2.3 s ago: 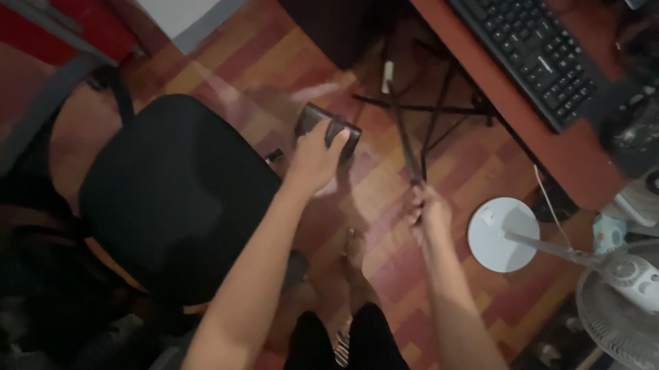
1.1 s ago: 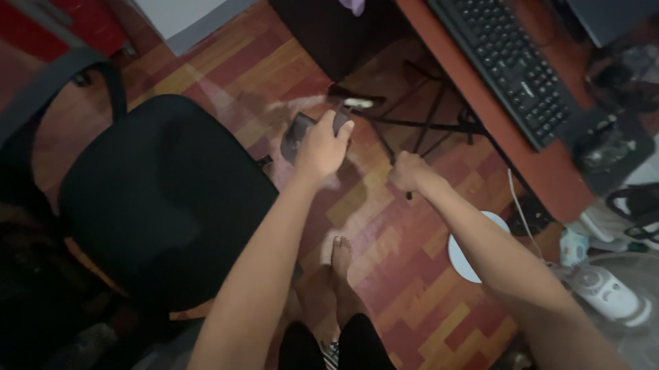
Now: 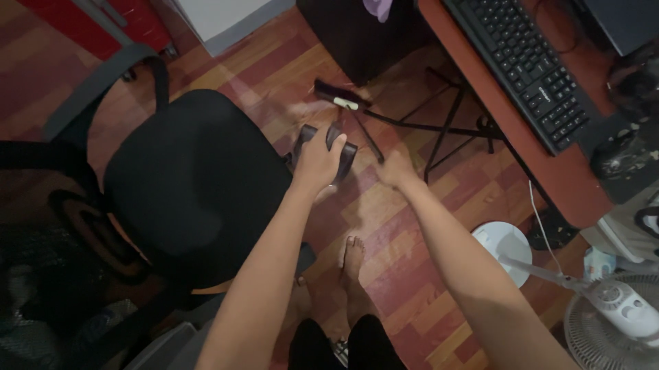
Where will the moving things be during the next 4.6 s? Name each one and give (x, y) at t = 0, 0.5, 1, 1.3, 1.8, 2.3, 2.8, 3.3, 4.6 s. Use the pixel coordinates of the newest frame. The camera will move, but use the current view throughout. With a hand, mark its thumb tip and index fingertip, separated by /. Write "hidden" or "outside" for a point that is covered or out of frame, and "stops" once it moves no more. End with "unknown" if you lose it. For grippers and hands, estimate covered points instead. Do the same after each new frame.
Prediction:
dark brown broom with cream collar: (362, 125) (386, 155) (368, 112) (349, 143) (338, 145) (407, 215) (413, 188) (391, 211) (375, 192)
dark brown long-handled dustpan: (327, 150) (325, 156) (318, 165) (313, 170) (316, 186) (329, 199) (334, 210) (329, 209) (314, 205)
left hand: (342, 136)/(333, 125) (334, 149)/(326, 145) (334, 176)/(323, 173) (331, 187)/(320, 182) (340, 205)/(330, 204) (334, 200)/(322, 195) (338, 210)/(326, 208) (338, 212)/(326, 204) (341, 212)/(324, 201)
right hand: (372, 161)/(386, 157) (438, 222)/(428, 210) (393, 148)/(387, 149) (386, 172)/(378, 171) (373, 172)/(381, 170) (474, 261)/(465, 261) (453, 231)/(443, 220) (441, 247)/(436, 238) (433, 224)/(430, 220)

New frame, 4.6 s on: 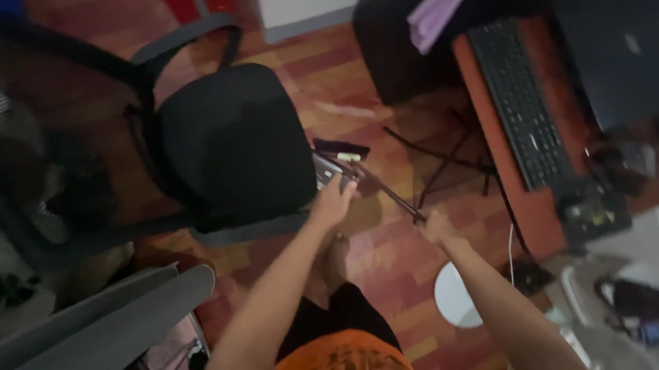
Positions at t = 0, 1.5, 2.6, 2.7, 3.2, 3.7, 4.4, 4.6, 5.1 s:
dark brown broom with cream collar: (379, 185) (413, 221) (409, 190) (401, 190) (373, 175) (389, 176) (394, 178) (396, 182) (355, 179)
dark brown long-handled dustpan: (332, 173) (348, 191) (362, 183) (361, 181) (351, 176) (350, 176) (351, 178) (350, 183) (359, 212)
left hand: (351, 183)/(339, 173) (360, 192)/(353, 188) (389, 208)/(388, 192) (393, 207)/(391, 190) (391, 199)/(390, 164) (394, 197)/(400, 168) (401, 195)/(404, 179) (390, 206)/(391, 186) (365, 210)/(357, 185)
right hand: (418, 222)/(417, 220) (445, 270)/(437, 262) (435, 202)/(431, 209) (434, 189)/(427, 200) (407, 160)/(403, 176) (408, 164)/(396, 172) (412, 170)/(410, 177) (422, 173)/(409, 181) (376, 241)/(367, 231)

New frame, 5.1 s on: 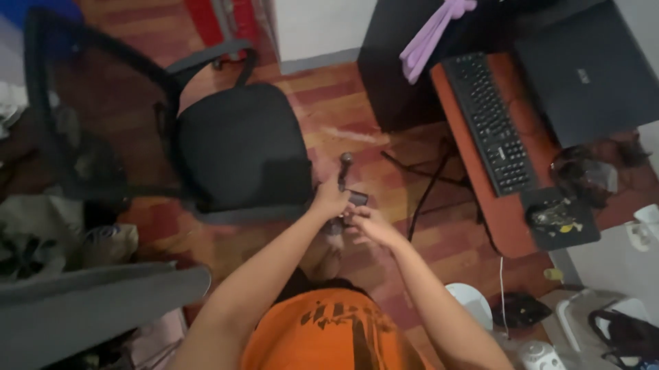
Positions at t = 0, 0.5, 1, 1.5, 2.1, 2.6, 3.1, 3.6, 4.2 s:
dark brown broom with cream collar: (343, 177) (327, 209) (274, 263) (208, 266) (193, 267) (182, 275) (186, 268) stops
dark brown long-handled dustpan: (345, 206) (308, 265) (234, 330) (135, 333) (122, 325) (96, 341) (225, 264) stops
left hand: (345, 191)/(340, 171) (308, 245)/(309, 225) (212, 302)/(217, 284) (110, 308)/(119, 290) (97, 294)/(98, 291) (84, 312)/(80, 299) (32, 310)/(39, 293) (41, 214)/(16, 192) (79, 163)/(68, 147)
right hand: (353, 218)/(347, 213) (320, 243)/(319, 227) (215, 295)/(217, 282) (104, 314)/(108, 296) (58, 322)/(60, 310) (26, 339)/(25, 327) (52, 327)/(47, 307) (202, 251)/(200, 245) (269, 198)/(265, 204)

